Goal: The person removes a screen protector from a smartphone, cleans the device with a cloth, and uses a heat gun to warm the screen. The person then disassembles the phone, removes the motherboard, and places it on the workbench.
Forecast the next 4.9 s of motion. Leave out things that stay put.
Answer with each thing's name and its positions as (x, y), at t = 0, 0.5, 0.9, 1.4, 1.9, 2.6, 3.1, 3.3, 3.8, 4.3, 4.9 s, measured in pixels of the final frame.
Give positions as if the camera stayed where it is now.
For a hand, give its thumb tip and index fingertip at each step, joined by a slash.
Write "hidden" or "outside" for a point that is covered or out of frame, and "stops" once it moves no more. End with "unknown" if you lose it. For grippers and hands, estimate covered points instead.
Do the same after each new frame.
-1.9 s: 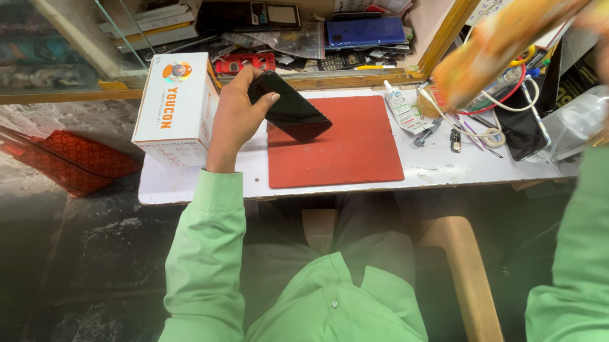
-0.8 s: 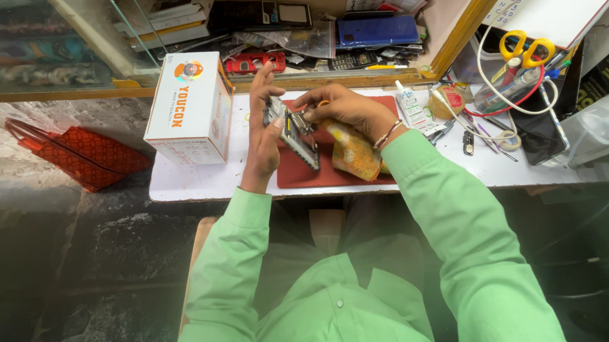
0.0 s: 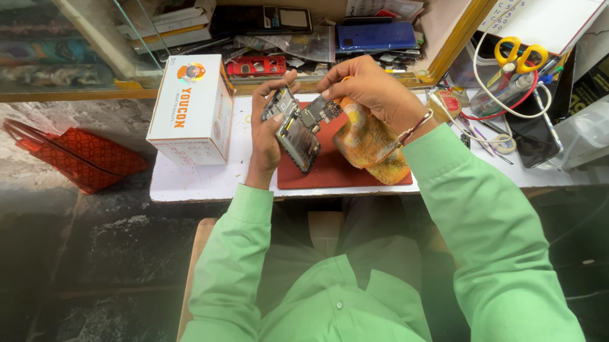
black smartphone with open back: (291, 130) (293, 129) (292, 128) (283, 128) (286, 127) (293, 123) (292, 122) (292, 120) (290, 120) (290, 115) (287, 126)
orange floral cloth: (369, 144) (370, 147) (362, 156) (335, 163) (338, 176) (347, 146) (345, 140) (346, 140) (343, 142) (362, 149) (336, 163)
phone motherboard: (322, 110) (325, 114) (315, 122) (282, 112) (284, 125) (304, 86) (307, 82) (309, 83) (310, 84) (288, 105) (279, 110)
left hand: (282, 119)/(282, 81) (292, 125)/(286, 83) (305, 133)/(276, 83) (269, 112)/(265, 88) (272, 110)/(266, 87) (263, 92)/(277, 82) (265, 88)/(279, 77) (281, 99)/(277, 77) (286, 108)/(270, 75) (297, 111)/(287, 113) (268, 100)/(272, 104)
right hand: (325, 96)/(320, 91) (328, 99)/(322, 97) (315, 104)/(315, 103) (285, 106)/(287, 98) (297, 144)/(303, 119) (314, 86)/(314, 74) (315, 83)/(315, 72) (317, 82)/(315, 75) (316, 84)/(316, 77) (298, 117)/(301, 110) (307, 121)/(309, 114)

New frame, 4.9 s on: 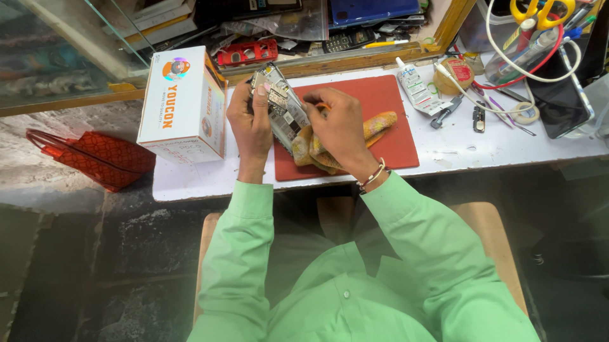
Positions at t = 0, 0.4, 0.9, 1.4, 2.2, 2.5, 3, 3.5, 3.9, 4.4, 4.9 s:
black smartphone with open back: (285, 112) (285, 109) (288, 109) (287, 108) (285, 107) (283, 108) (281, 108) (278, 112) (279, 112) (280, 111) (305, 105)
orange floral cloth: (338, 147) (335, 146) (335, 139) (334, 138) (335, 140) (334, 143) (335, 144) (335, 147) (335, 147) (335, 144) (384, 136)
phone motherboard: (274, 96) (279, 80) (299, 65) (296, 65) (292, 64) (292, 67) (290, 70) (288, 70) (289, 73) (293, 77) (301, 126)
left hand: (261, 87)/(266, 91) (270, 85)/(276, 90) (283, 76)/(273, 51) (286, 74)/(273, 48) (280, 77)/(265, 57) (278, 72)/(267, 54) (278, 64)/(272, 58) (276, 63)/(269, 59) (279, 70)/(271, 66) (279, 83)/(273, 66) (288, 112)/(276, 88)
right hand: (304, 105)/(306, 97) (297, 100)/(297, 84) (315, 77)/(310, 69) (311, 78)/(306, 69) (306, 80)/(303, 72) (304, 84)/(302, 75) (301, 95)/(302, 86) (293, 101)/(299, 100) (293, 103)/(300, 102) (299, 94)/(299, 80) (318, 134)/(313, 108)

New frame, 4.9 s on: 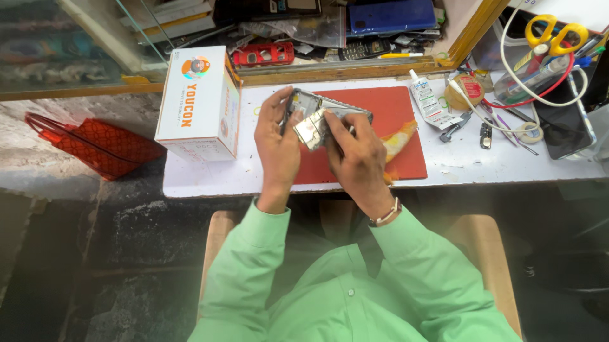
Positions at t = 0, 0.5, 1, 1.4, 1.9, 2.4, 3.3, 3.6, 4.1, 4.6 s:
black smartphone with open back: (326, 112) (330, 122) (320, 131) (320, 126) stops
orange floral cloth: (395, 144) (399, 161) (405, 171) (408, 172) (406, 167) (407, 151) (408, 161) (407, 158) (410, 159) (411, 160)
phone motherboard: (313, 128) (324, 165) (334, 175) (334, 177) (337, 171) (324, 143) (315, 146) (313, 147) (316, 147) (318, 143)
left hand: (300, 114)/(290, 89) (312, 156)/(295, 132) (321, 174)/(308, 153) (318, 164)/(319, 155) (322, 165)/(325, 159) (326, 159)/(326, 144) (315, 150)/(301, 153) (315, 151)/(305, 158) (315, 150)/(306, 157) (317, 144)/(310, 149)
right hand: (329, 137)/(327, 112) (338, 180)/(334, 151) (340, 193)/(343, 174) (342, 196)/(343, 181) (345, 180)/(348, 169) (334, 142)/(336, 131) (334, 154)/(336, 150) (331, 162)/(329, 152) (341, 170)/(330, 161) (341, 171)/(333, 163)

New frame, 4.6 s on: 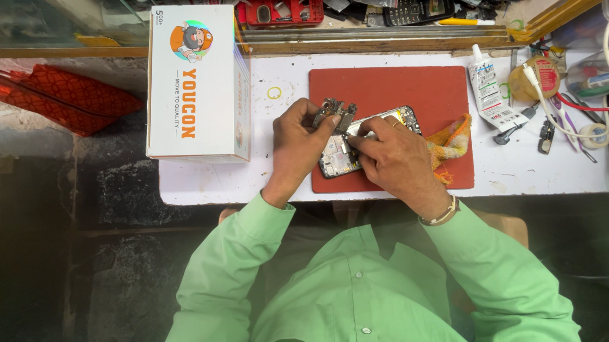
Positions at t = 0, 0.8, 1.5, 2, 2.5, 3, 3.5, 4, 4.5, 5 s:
orange floral cloth: (447, 146) (445, 147) (446, 147) (448, 145) (444, 150) (443, 153) (447, 148) (437, 140) (436, 140) (427, 148)
phone motherboard: (335, 116) (329, 119) (337, 131) (341, 132) (341, 155) (339, 161) (330, 148) (327, 143) (328, 142) (331, 136)
left hand: (334, 117)/(324, 122) (329, 121)/(318, 130) (337, 140)/(325, 142) (329, 140)/(329, 131) (328, 165)/(328, 131) (342, 189)/(328, 147) (320, 173)/(323, 136) (311, 164)/(320, 128) (311, 161)/(321, 125) (315, 144)/(315, 131)
right hand: (360, 151)/(352, 142) (355, 154)/(344, 143) (355, 153)/(348, 141) (368, 138)/(367, 131) (358, 158)/(354, 142) (364, 172)/(354, 150) (370, 149)/(361, 136) (355, 135)/(353, 129) (349, 130)/(357, 128) (356, 134)/(355, 129)

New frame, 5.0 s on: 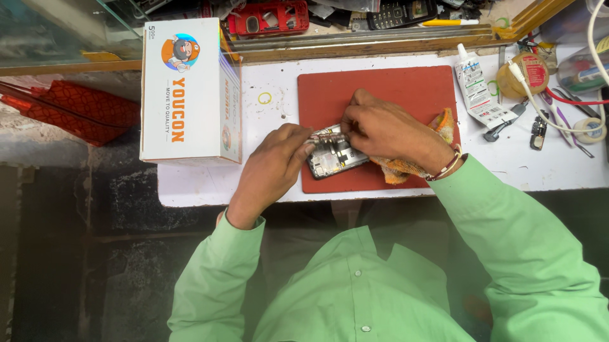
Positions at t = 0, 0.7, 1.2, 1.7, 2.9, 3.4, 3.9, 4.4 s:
black smartphone with open back: (346, 147) (346, 147) (346, 147) (346, 147) (353, 141) (356, 138) (355, 135) (338, 138)
orange floral cloth: (423, 148) (430, 142) (432, 143) (431, 143) (410, 129) (530, 194) (422, 193) (441, 166)
phone motherboard: (326, 139) (331, 130) (329, 122) (316, 119) (407, 73) stops
left hand: (310, 146)/(310, 134) (315, 130)/(311, 135) (323, 125)/(316, 137) (302, 116)/(307, 134) (326, 178)/(310, 122) (327, 161)/(319, 118) (322, 118)/(322, 117) (321, 114)/(320, 111)
right hand: (352, 136)/(352, 131) (336, 144)/(354, 131) (342, 143)/(353, 136) (345, 141)/(351, 129) (423, 76)/(427, 66) (569, 88)/(571, 73) (395, 130)/(393, 115) (345, 115)/(344, 113)

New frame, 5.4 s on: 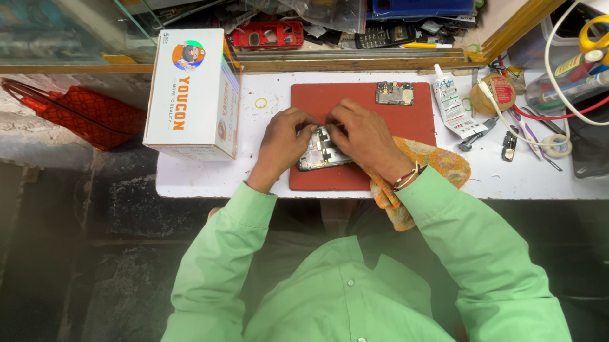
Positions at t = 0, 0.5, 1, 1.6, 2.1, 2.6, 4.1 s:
thin antenna cable: hidden hidden hidden (344, 100) (340, 102) (337, 107) (334, 116)
left hand: (314, 128)/(315, 125) (319, 138)/(315, 131) (315, 136)/(316, 132) (318, 139)/(318, 133) (337, 105)/(333, 103) (326, 109)/(323, 106) (304, 148)/(295, 126)
right hand: (330, 128)/(332, 122) (330, 129)/(330, 124) (329, 125)/(334, 122) (350, 100)/(352, 102) (346, 106)/(348, 104) (345, 108)/(347, 107) (361, 99)/(362, 93)

